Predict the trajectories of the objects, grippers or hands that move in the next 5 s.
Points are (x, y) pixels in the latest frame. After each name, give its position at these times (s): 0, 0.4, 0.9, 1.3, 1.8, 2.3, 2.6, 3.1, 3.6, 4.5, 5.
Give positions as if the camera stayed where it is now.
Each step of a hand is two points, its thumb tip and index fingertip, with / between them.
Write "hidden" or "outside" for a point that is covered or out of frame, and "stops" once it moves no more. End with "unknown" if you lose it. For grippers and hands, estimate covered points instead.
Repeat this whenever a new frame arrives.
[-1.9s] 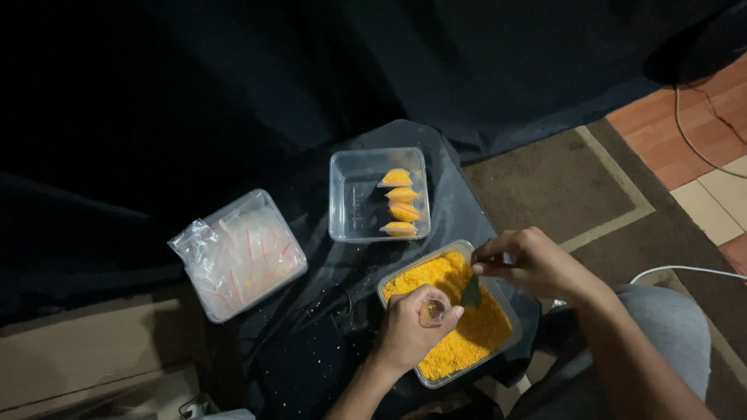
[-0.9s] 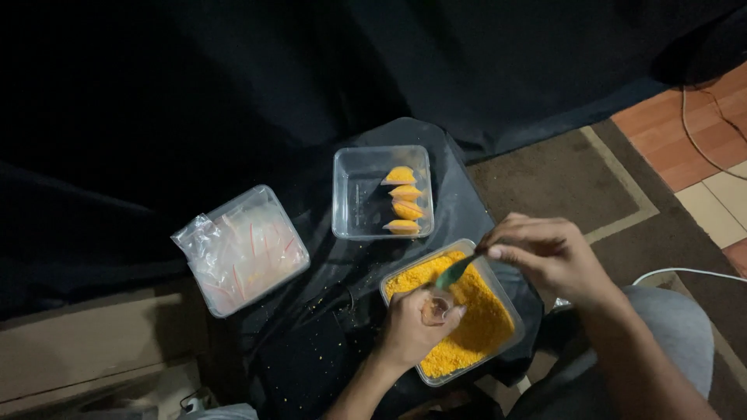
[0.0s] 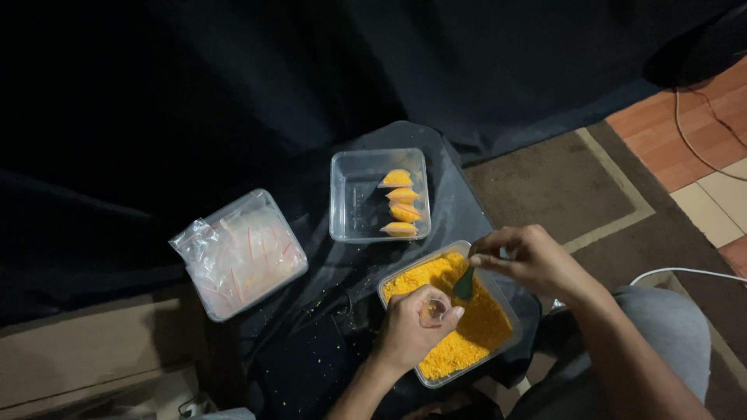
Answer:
small dark green plastic spoon: (469, 273) (469, 255) (458, 265) (455, 287) (461, 289) (470, 252) (464, 268) (464, 277) (470, 251) stops
left hand: (463, 312)/(449, 313) (462, 312)/(450, 310) (462, 311)/(448, 312) (462, 311)/(449, 312) (463, 312)/(450, 311) (462, 312)/(450, 310) (461, 313)/(450, 309) (463, 313)/(452, 309) (464, 315)/(452, 281) (464, 316)/(448, 275) (464, 317)/(450, 287)
right hand: (474, 264)/(468, 258) (487, 243)/(478, 240) (475, 260)/(463, 253) (462, 281)/(452, 272) (468, 284)/(457, 276) (487, 242)/(480, 239) (489, 262)/(477, 256) (472, 273)/(462, 266) (480, 251)/(473, 242) stops

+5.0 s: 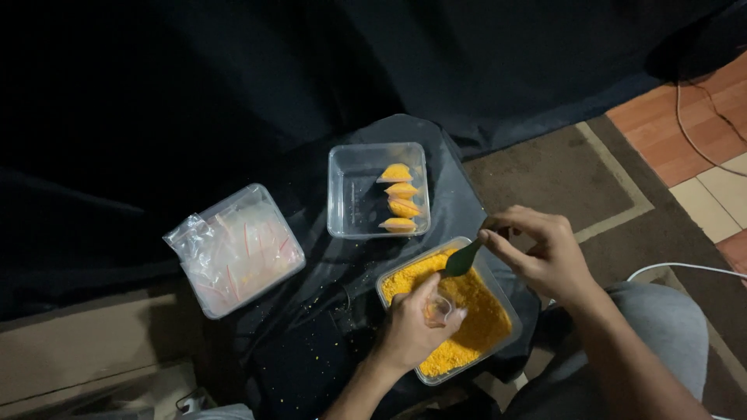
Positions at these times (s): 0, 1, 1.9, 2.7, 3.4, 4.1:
small dark green plastic spoon: (470, 251) (462, 258) (455, 267) (466, 244) (458, 248) (471, 257)
left hand: (465, 314)/(451, 282) (465, 318)/(449, 305) (471, 320)/(434, 248) (464, 324)/(434, 270) (472, 322)/(444, 300) (465, 314)/(455, 297)
right hand: (483, 242)/(476, 238) (480, 252)/(472, 249) (476, 265)/(464, 257) (482, 239)/(477, 238) (474, 243)/(470, 238) (478, 247)/(469, 249)

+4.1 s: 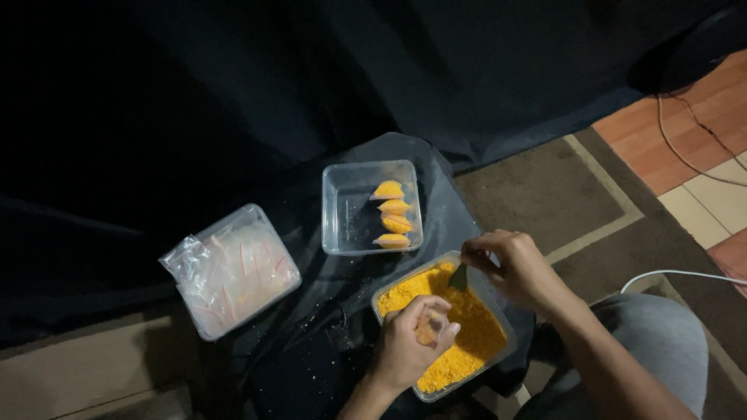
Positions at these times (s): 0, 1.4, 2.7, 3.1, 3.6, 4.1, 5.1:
small dark green plastic spoon: (462, 270) (450, 286) (468, 269) (460, 290) (469, 285) (467, 281) (472, 275)
left hand: (458, 327)/(448, 310) (465, 330)/(439, 321) stops
right hand: (469, 259)/(461, 261) (456, 279)/(450, 277) (484, 262)/(475, 261) (464, 280)/(459, 280) (471, 276)/(468, 273) (490, 275)/(480, 272) (477, 269)/(475, 263)

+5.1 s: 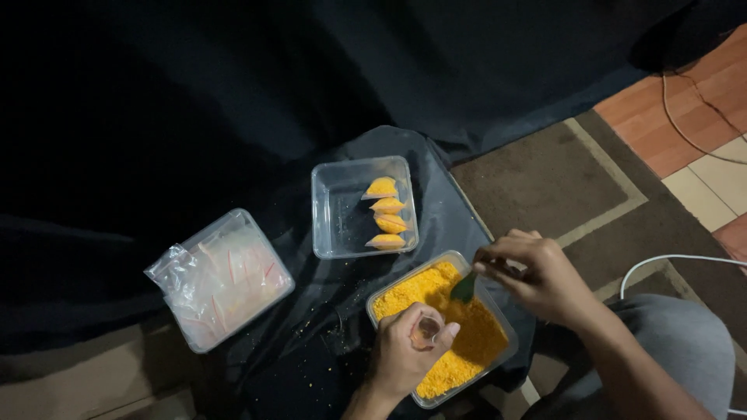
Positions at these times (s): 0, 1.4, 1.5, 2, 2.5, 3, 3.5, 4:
small dark green plastic spoon: (470, 279) (474, 267) (462, 289) (462, 306) (473, 276) (459, 285) (466, 282) (468, 281)
right hand: (475, 272)/(474, 266) (488, 258)/(482, 262) (487, 276)/(476, 274) (467, 300)/(458, 298) (480, 266)/(474, 264) (487, 275)/(474, 273) (472, 279)/(465, 274) (490, 268)/(484, 275)

